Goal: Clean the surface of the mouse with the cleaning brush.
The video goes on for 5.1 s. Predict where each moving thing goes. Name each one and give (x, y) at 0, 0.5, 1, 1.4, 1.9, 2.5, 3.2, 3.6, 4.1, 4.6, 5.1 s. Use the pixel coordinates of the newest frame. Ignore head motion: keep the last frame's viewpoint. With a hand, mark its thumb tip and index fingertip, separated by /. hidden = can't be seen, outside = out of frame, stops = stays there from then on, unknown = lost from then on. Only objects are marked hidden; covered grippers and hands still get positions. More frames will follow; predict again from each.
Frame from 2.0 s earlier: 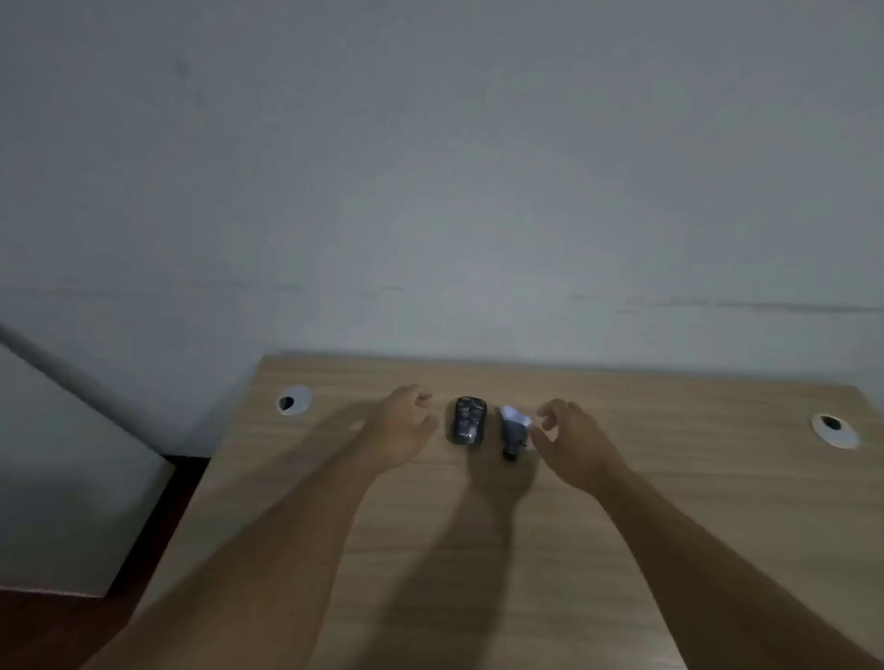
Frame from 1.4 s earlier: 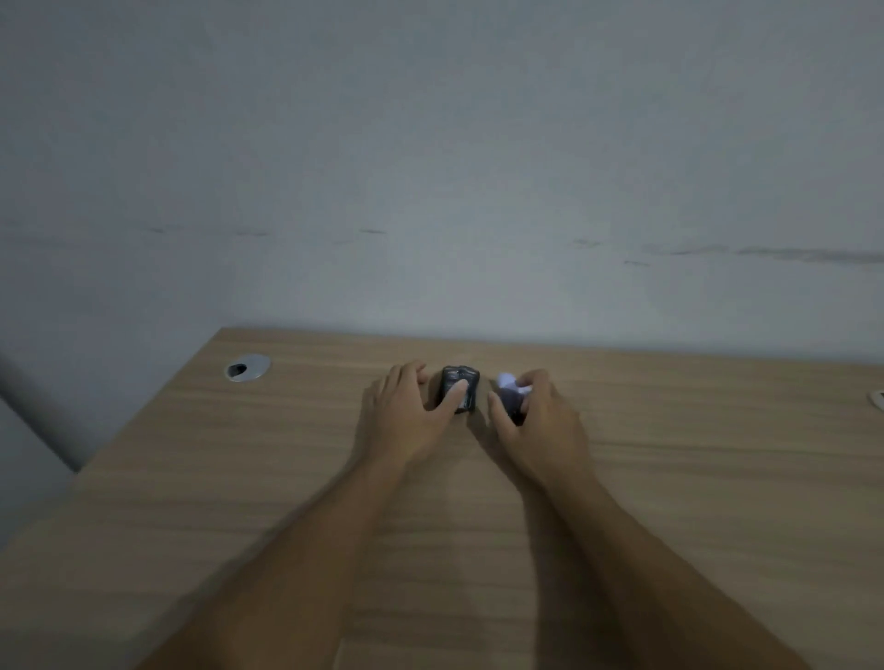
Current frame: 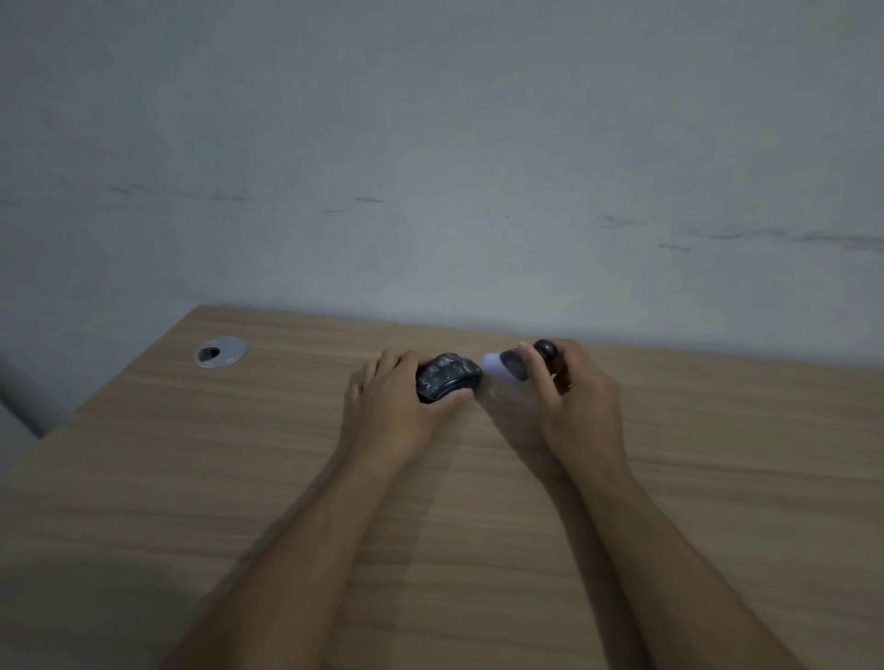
black-handled cleaning brush with white bristles: (521, 362) (527, 357) (524, 361) (532, 351) (518, 360) (525, 356) (523, 355) (517, 341) (504, 361) (514, 358) (498, 355)
left hand: (471, 385)/(437, 358) (468, 380)/(454, 357) stops
right hand: (528, 353)/(533, 362) (538, 339)/(541, 357) (534, 341)/(535, 359) (549, 333)/(544, 351) (529, 344)/(528, 356) (533, 338)/(528, 352) (541, 334)/(532, 351) (532, 338)/(525, 337) (519, 345)/(516, 352) (528, 337)/(524, 349) (511, 346)/(514, 352)

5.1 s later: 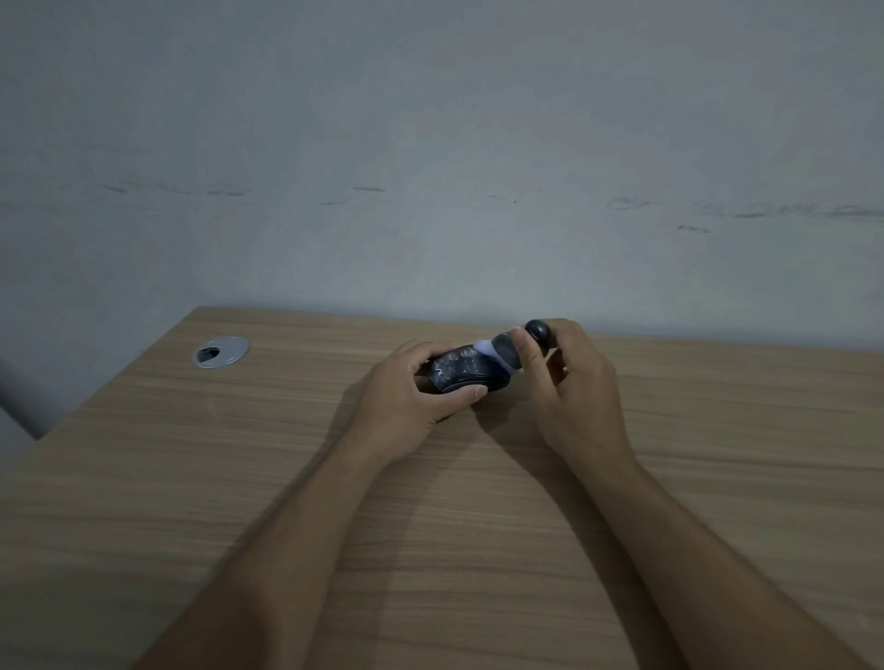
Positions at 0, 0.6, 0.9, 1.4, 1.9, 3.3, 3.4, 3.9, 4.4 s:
black computer mouse: (468, 369) (468, 370) (471, 370) (459, 371) (459, 365) (452, 359) (456, 361) (461, 362) (465, 357)
black-handled cleaning brush with white bristles: (510, 347) (506, 347) (521, 335) (500, 358) (506, 350) (500, 350) (478, 352) stops
left hand: (481, 388)/(466, 351) (481, 392)/(465, 346) (483, 392)/(469, 343) (473, 395)/(467, 348) (471, 391)/(463, 354) (465, 384)/(454, 348) (466, 386)/(453, 344) (461, 389)/(463, 336) (458, 392)/(463, 330)
right hand: (524, 336)/(526, 343) (522, 337)/(526, 342) (534, 328)/(536, 337) (513, 343)/(520, 350) (517, 343)/(523, 341) (518, 350)/(521, 339) (500, 355)/(502, 340) (494, 354)/(495, 340) (497, 348)/(499, 342)

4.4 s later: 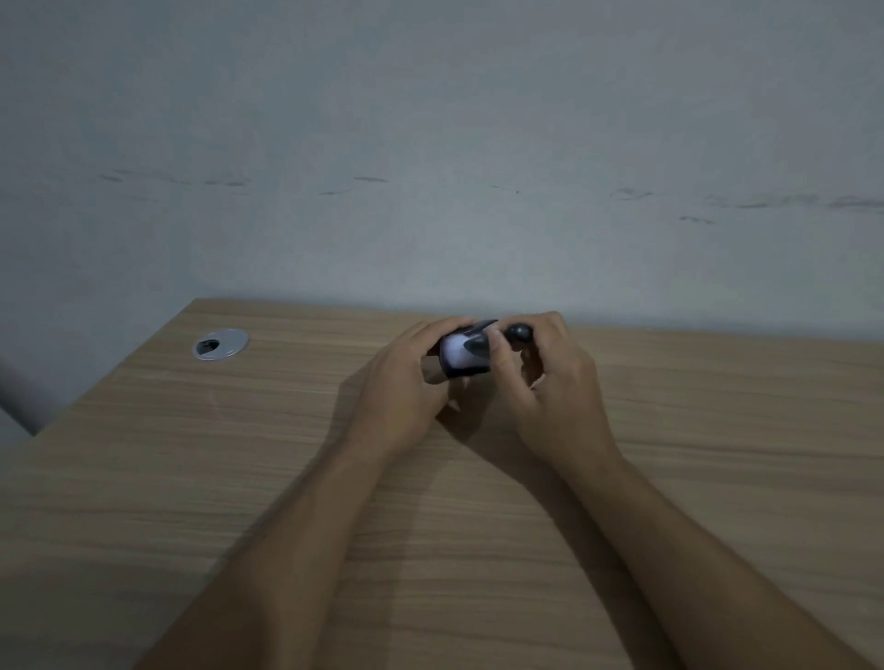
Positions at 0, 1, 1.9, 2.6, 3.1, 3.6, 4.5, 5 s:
black computer mouse: (468, 348) (456, 344) (453, 333) (464, 347) (470, 347) (467, 347) (467, 348) (457, 352)
black-handled cleaning brush with white bristles: (485, 344) (466, 355) (516, 339) (490, 339) (517, 325) (498, 329) (515, 337) (490, 359)
left hand: (461, 384)/(466, 321) (454, 376)/(454, 323) (466, 360)/(449, 313) (455, 381)/(459, 319) (473, 375)/(466, 320) (453, 379)/(470, 319) (481, 374)/(468, 327) (472, 378)/(456, 337)
right hand: (501, 338)/(503, 333) (482, 357)/(482, 344) (525, 337)/(522, 335) (506, 341)/(503, 330) (528, 331)/(527, 315) (514, 331)/(515, 319) (528, 332)/(522, 328) (499, 349)/(493, 354)

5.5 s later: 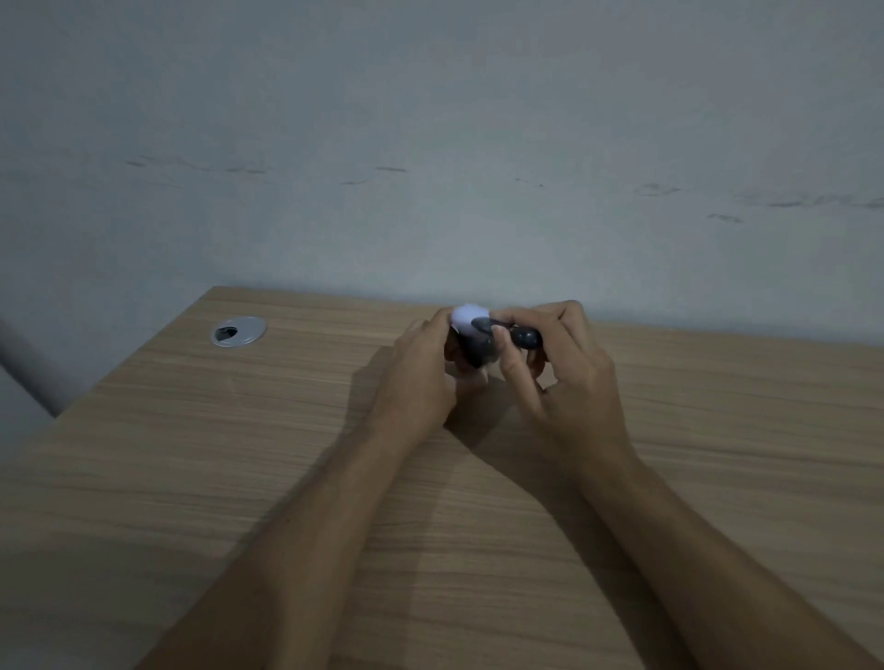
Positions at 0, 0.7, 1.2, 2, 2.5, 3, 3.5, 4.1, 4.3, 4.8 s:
black computer mouse: (474, 341) (467, 326) (463, 330) (470, 331) (469, 331) (468, 331) (467, 323) (475, 330) (478, 335) (483, 338)
black-handled cleaning brush with white bristles: (493, 329) (525, 324) (491, 333) (509, 320) (501, 328) (499, 330) (525, 331) (538, 327) (527, 321) (522, 322)
left hand: (470, 371)/(472, 328) (488, 344)/(468, 320) (487, 343)/(465, 335) (489, 342)/(472, 335) (488, 342)/(472, 336) (488, 341)/(472, 338) (478, 355)/(460, 311) (475, 367)/(467, 307) (477, 367)/(474, 306) (469, 371)/(475, 312)
right hand: (508, 336)/(507, 318) (542, 323)/(538, 315) (507, 340)/(505, 314) (522, 332)/(523, 305) (516, 338)/(516, 312) (516, 337)/(515, 313) (539, 327)/(535, 323) (555, 321)/(552, 324) (544, 322)/(540, 318) (537, 327)/(533, 314)

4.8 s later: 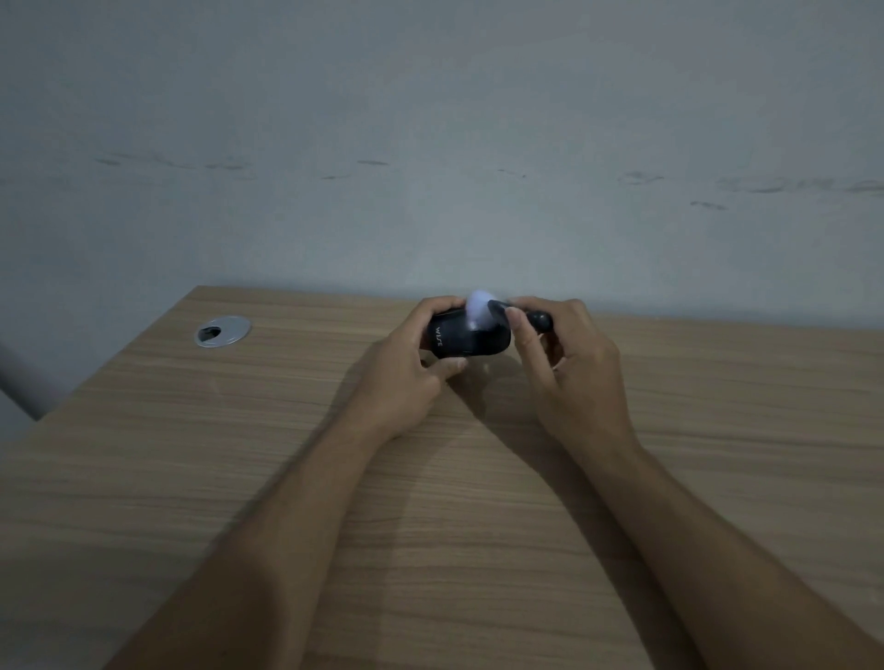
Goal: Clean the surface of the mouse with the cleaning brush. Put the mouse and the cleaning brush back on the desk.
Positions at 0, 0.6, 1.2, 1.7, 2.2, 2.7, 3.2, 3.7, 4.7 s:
black computer mouse: (468, 332) (468, 328) (458, 322) (457, 327) (491, 340) (492, 341) (470, 317) (482, 305) (455, 320)
black-handled cleaning brush with white bristles: (506, 314) (526, 308) (524, 340) (476, 345) (539, 308) (546, 314) (537, 320) (540, 296) (541, 328)
left hand: (455, 365)/(460, 305) (463, 362)/(461, 300) (458, 356)/(451, 298) (460, 365)/(459, 308) (487, 368)/(498, 292) (483, 365)/(501, 292) (482, 337)/(464, 308) (470, 302)/(482, 330) (468, 320)/(436, 359)
right hand: (520, 318)/(517, 306) (542, 309)/(536, 303) (534, 323)/(529, 341) (494, 339)/(494, 332) (548, 304)/(550, 299) (558, 305)/(555, 304) (552, 311)/(545, 312) (554, 301)/(550, 289) (539, 339)/(538, 322)

